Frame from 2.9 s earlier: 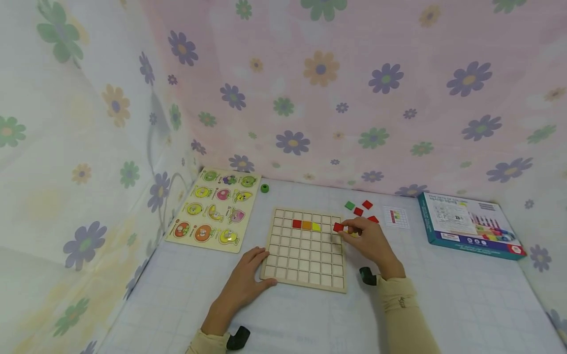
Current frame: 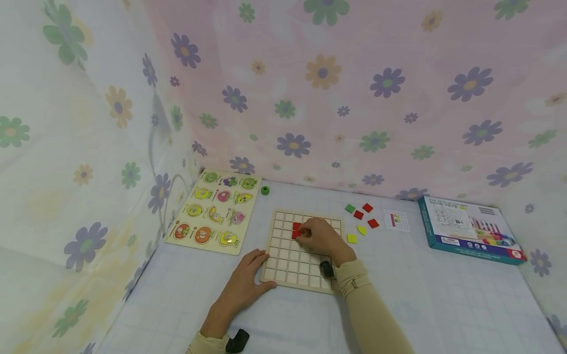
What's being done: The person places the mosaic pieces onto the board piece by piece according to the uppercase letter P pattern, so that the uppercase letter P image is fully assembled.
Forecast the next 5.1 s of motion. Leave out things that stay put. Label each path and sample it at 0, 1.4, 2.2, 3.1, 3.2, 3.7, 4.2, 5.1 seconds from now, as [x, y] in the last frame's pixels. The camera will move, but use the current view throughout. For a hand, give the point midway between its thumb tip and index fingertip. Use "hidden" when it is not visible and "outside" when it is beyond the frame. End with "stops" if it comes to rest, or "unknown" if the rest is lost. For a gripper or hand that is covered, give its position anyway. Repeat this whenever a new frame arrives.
right hand: [303, 238] [301, 236] [346, 228] [384, 230] [384, 229] [383, 229] stops

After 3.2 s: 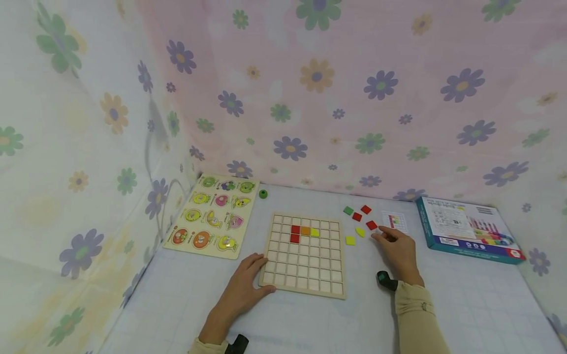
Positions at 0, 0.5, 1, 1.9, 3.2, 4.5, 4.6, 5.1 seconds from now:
red square mosaic tile: [371, 225] [371, 225] [371, 225] [370, 224] [370, 223] [354, 221] [352, 222] [343, 224]
right hand: [382, 231] [381, 230] [380, 229] [378, 227] [378, 228] [362, 226] [360, 226] [351, 229]

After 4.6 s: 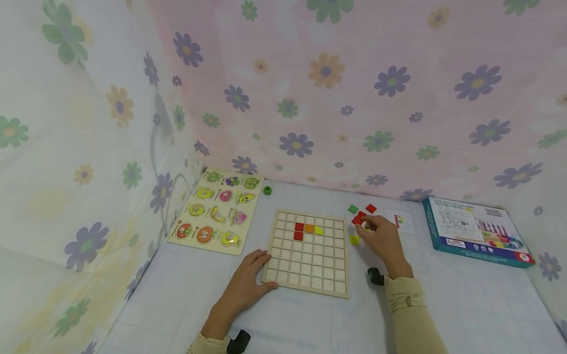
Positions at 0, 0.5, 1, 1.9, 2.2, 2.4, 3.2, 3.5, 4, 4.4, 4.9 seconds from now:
red square mosaic tile: [357, 221] [348, 223] [333, 224] [303, 231] [301, 235] [300, 238] [299, 243] stops
right hand: [365, 225] [356, 228] [340, 228] [309, 236] [307, 240] [306, 243] [305, 247] stops

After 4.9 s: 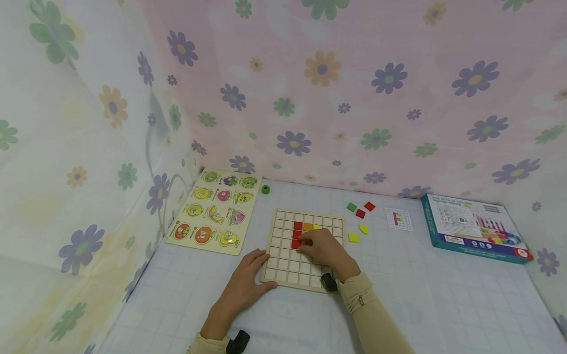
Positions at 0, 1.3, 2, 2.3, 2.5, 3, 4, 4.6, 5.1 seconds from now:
right hand: [301, 246] [304, 246] [350, 234] [373, 229] [379, 227] [376, 222] [371, 217] stops

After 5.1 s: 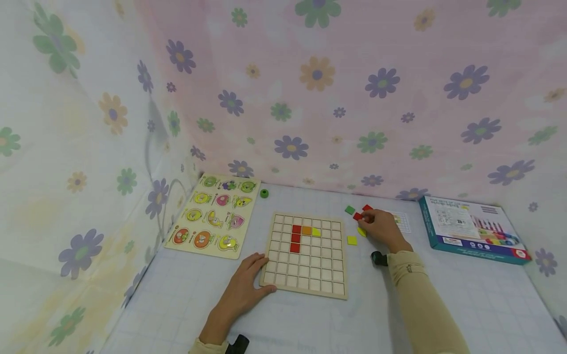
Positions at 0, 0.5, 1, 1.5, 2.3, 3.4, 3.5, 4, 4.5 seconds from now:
red square mosaic tile: [357, 216] [358, 219] [352, 224] [332, 236] [301, 254] [293, 257] stops
right hand: [366, 220] [366, 223] [360, 228] [340, 242] [311, 259] [305, 263] [304, 263] [301, 261] [300, 260]

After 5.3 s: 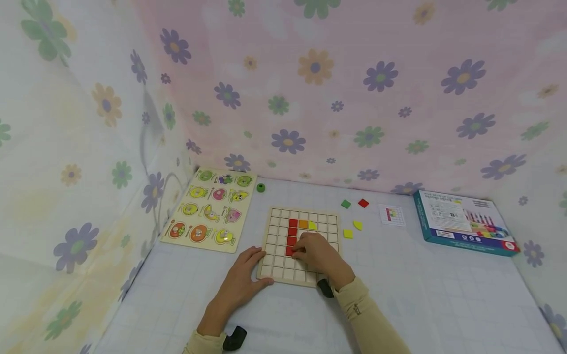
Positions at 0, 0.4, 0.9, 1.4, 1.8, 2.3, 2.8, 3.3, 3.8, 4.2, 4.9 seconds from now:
red square mosaic tile: [363, 203] [363, 203] [363, 203] [363, 203] [363, 203] [363, 203] [363, 203] [363, 202] [362, 202] [362, 203] [353, 213]
right hand: [297, 256] [296, 256] [335, 228] [378, 223] [375, 220] [374, 214] [373, 210] [371, 206] [369, 206] [370, 209] [360, 217]

